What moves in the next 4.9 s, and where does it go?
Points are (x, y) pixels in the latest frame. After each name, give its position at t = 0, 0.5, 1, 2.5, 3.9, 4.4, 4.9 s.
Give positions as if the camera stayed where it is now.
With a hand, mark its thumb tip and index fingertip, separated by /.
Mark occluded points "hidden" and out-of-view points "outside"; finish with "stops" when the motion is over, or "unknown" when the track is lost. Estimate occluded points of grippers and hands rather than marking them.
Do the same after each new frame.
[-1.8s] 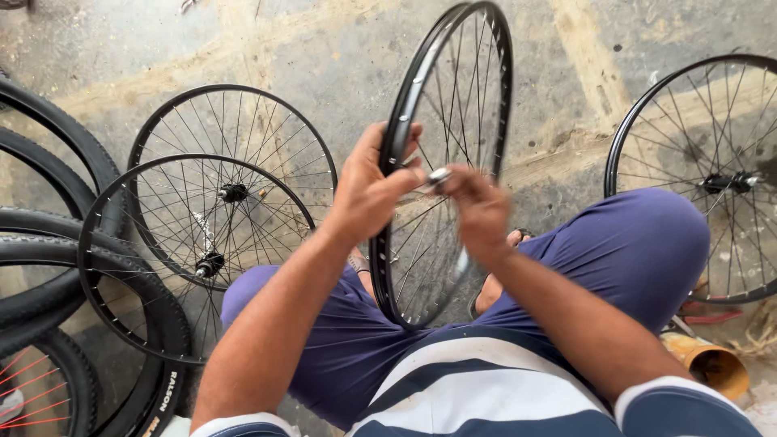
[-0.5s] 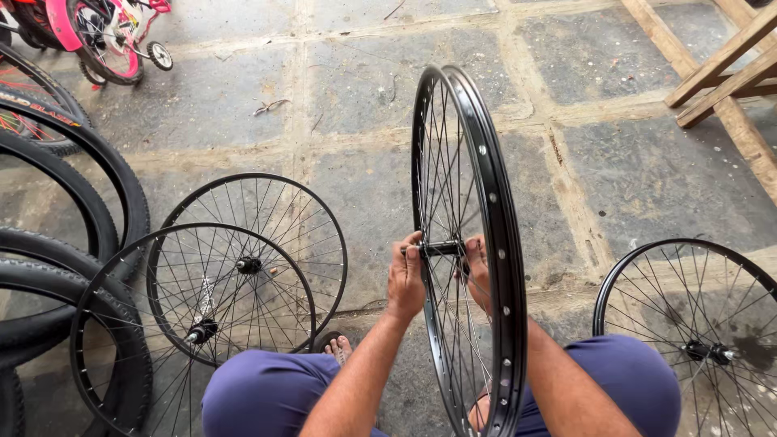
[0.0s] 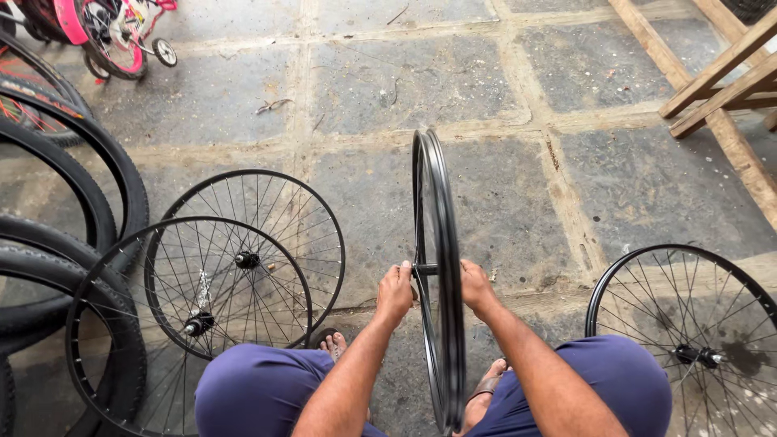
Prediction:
black spoked bicycle wheel with slim hub: (435, 269) (436, 270) (433, 272) (530, 220) (718, 360) stops
small round silver spoke wrench: hidden hidden hidden (493, 267) hidden hidden (620, 277)
left hand: (411, 245)/(414, 269) (412, 245)/(412, 268) (411, 245)/(413, 269) (457, 348)/(431, 275) (298, 402)/(290, 419) (263, 376)/(262, 390) (241, 377)/(232, 383)
right hand: (444, 246)/(441, 266) (441, 253)/(436, 269) (439, 251)/(436, 261) (516, 228)/(482, 214) unknown

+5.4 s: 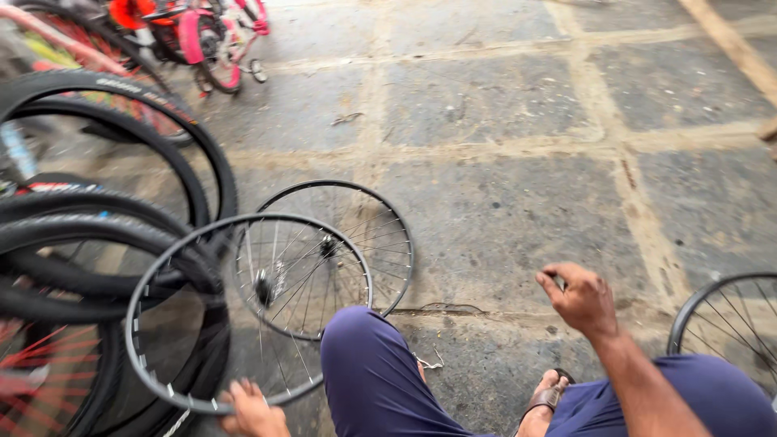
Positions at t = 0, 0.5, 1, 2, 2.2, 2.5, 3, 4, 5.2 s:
black spoked bicycle wheel with thick hub: (261, 291) (324, 174) (502, 240) (491, 288) (473, 296) (477, 297) stops
small round silver spoke wrench: (562, 283) (581, 272) (585, 272) (502, 290) (487, 294) (465, 299) (434, 324) (429, 330) (418, 340)
left hand: (231, 370)/(215, 381) (312, 217)/(296, 222) (457, 266)/(446, 270) (468, 253)/(434, 211) (430, 246)/(417, 207) (402, 268)/(381, 241) (404, 250)/(386, 241) (412, 250)/(396, 238) (418, 253)/(401, 242)
right hand: (534, 269)/(540, 263) (553, 254)/(560, 248) (560, 254)/(565, 253) (480, 265)/(491, 277) (465, 277)/(473, 268) (452, 298)/(449, 293) (439, 327)/(436, 324) (431, 348)/(433, 330) (426, 355)/(420, 342)

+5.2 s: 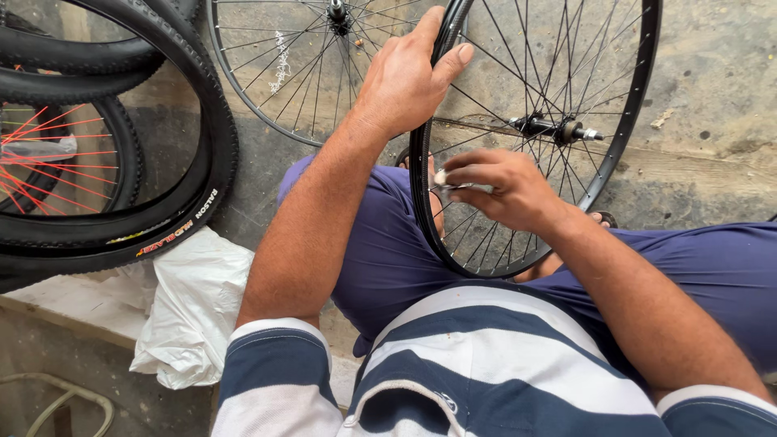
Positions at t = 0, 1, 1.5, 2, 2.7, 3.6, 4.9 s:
small round silver spoke wrench: (442, 178) (436, 191) (432, 190) (426, 190) (422, 187) (429, 189) (431, 197)
left hand: (466, 50)/(444, 24) (466, 60)/(440, 20) (451, 51)/(430, 35) (442, 51)/(419, 38) (446, 48)/(421, 22) (440, 72)/(414, 52) (439, 76)/(415, 54)
right hand: (448, 198)/(444, 182) (434, 209)/(425, 181) (429, 210)/(432, 182) (436, 215)/(419, 172) (429, 214)/(412, 172) (432, 197)/(426, 184) (429, 212)/(424, 191)

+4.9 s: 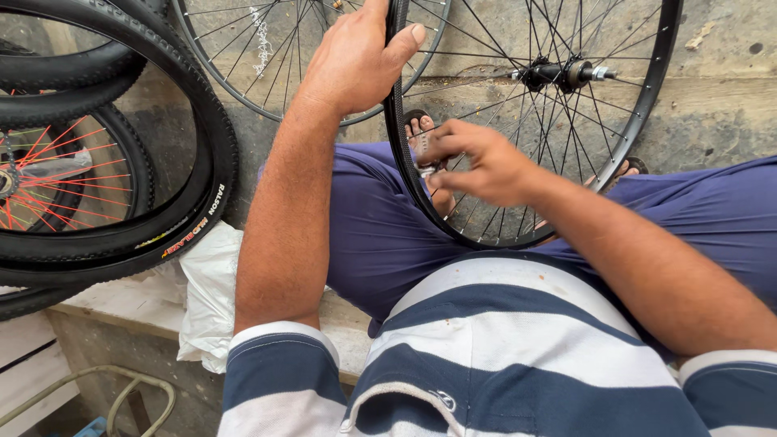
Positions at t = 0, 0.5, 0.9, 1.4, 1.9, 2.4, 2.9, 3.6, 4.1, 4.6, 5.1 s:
small round silver spoke wrench: (427, 170) (430, 167) (428, 166) (424, 170) (417, 169) (417, 166) (419, 169) (419, 159) (421, 153) (421, 150) (427, 176)
left hand: (418, 32)/(390, 10) (420, 30)/(391, 9) (419, 29)/(391, 7) (416, 31)/(385, 17) (406, 35)/(372, 33) (405, 34)/(373, 27) (407, 34)/(374, 29) (405, 35)/(378, 17) (405, 34)/(376, 15) (405, 32)/(376, 15) outside
right hand: (428, 186)/(419, 164) (428, 183)/(429, 156) (441, 184)/(420, 151) (426, 184)/(419, 152) (424, 194)/(407, 154) (414, 173)/(411, 157) (430, 186)/(408, 153) (423, 163)/(418, 152) (429, 154)/(420, 145) (430, 153)/(420, 145) (445, 190)/(433, 172)

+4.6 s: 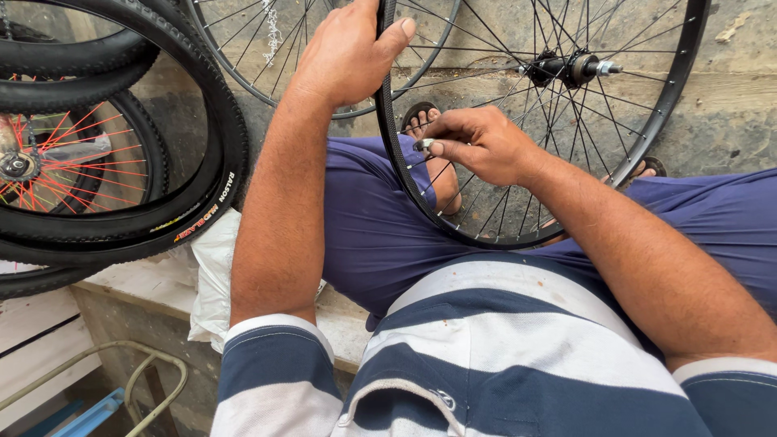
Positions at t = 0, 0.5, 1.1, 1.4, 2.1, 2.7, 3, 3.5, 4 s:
small round silver spoke wrench: (424, 144) (427, 172) (420, 152) (425, 154) (417, 152) stops
left hand: (410, 23)/(381, 4) outside (412, 26)/(383, 20) (413, 25)/(383, 19) (412, 26)/(378, 21) (404, 5)/(374, 18) (404, 9)/(373, 20) stops
right hand: (433, 149)/(423, 140) (446, 187)/(433, 168) (429, 158)/(423, 146) (432, 164)/(424, 134) (418, 178)/(412, 150) (421, 171)/(414, 134) (420, 171)/(416, 132) (417, 171)/(415, 146) (425, 178)/(405, 137)

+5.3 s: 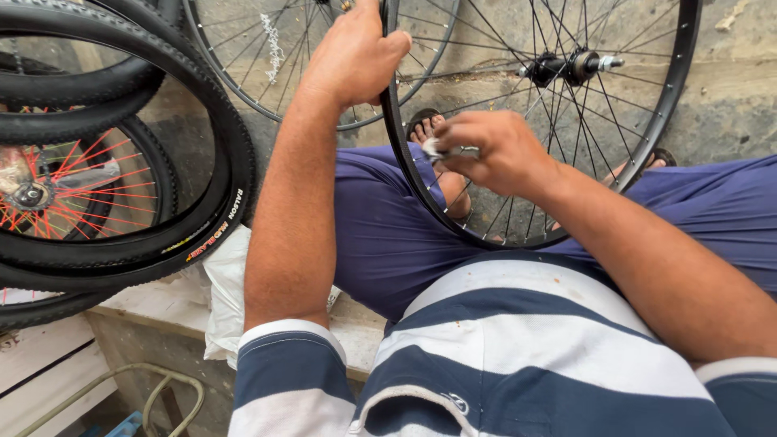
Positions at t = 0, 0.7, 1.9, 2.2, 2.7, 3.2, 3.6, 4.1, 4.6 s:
right hand: (440, 166)/(437, 148) (427, 176)/(418, 149) (429, 175)/(431, 145) (429, 173)/(432, 151) (434, 170)/(424, 128) (434, 179)/(414, 138) (431, 170)/(425, 139) (426, 176)/(412, 143) (427, 177)/(409, 137)

